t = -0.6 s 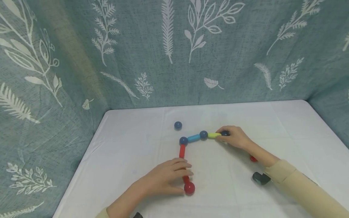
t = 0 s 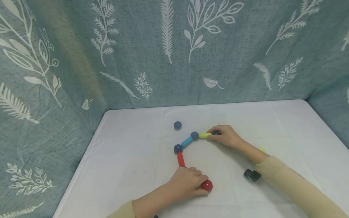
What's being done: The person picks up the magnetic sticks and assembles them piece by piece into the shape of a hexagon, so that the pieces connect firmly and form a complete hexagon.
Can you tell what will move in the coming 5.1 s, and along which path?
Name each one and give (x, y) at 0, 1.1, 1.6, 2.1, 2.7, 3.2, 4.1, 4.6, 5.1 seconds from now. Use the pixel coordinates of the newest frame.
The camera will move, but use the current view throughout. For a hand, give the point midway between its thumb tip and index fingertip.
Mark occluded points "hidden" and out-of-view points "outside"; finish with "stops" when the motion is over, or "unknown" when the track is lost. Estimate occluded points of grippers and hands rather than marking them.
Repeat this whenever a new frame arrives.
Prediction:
magnetic stick and ball chain: (178, 149) (179, 164) (179, 163) (179, 164) (178, 172) (175, 179) stops
yellow-green magnetic stick: (262, 150) (262, 150) (250, 149) (221, 142) (212, 141) (204, 143) stops
blue magnetic ball: (178, 125) (178, 125) (178, 125) (178, 125) (178, 125) (178, 125) (177, 125) (199, 128) (212, 139)
left hand: (199, 185) (200, 138) (201, 136) (200, 136) (196, 138) (192, 141) stops
right hand: (200, 134) (236, 145) (240, 148) (212, 141) (206, 141) (199, 141) (171, 125) (190, 128) (203, 138)

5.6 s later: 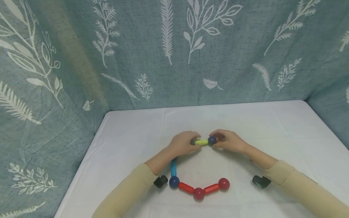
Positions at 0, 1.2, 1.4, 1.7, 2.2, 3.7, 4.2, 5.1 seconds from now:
magnetic stick and ball chain: (174, 182) (175, 182) (175, 182) (175, 182) (175, 182) (176, 146) (178, 147) (186, 148)
yellow-green magnetic stick: (202, 142) (206, 139) (206, 140) (206, 140) hidden (215, 143) (216, 143) (219, 136)
blue magnetic ball: (212, 140) (213, 140) (213, 141) (213, 141) (212, 141) hidden (225, 153) (227, 148)
red magnetic stick: hidden (255, 158) (240, 153) (227, 149) (220, 148) (218, 160) (218, 160) (223, 155)
left hand: (193, 141) (204, 139) (204, 140) (204, 139) (204, 139) (202, 169) (182, 133) (183, 138)
right hand: (204, 140) (241, 157) (228, 153) (216, 149) (208, 144) (209, 160) (200, 137) (209, 132)

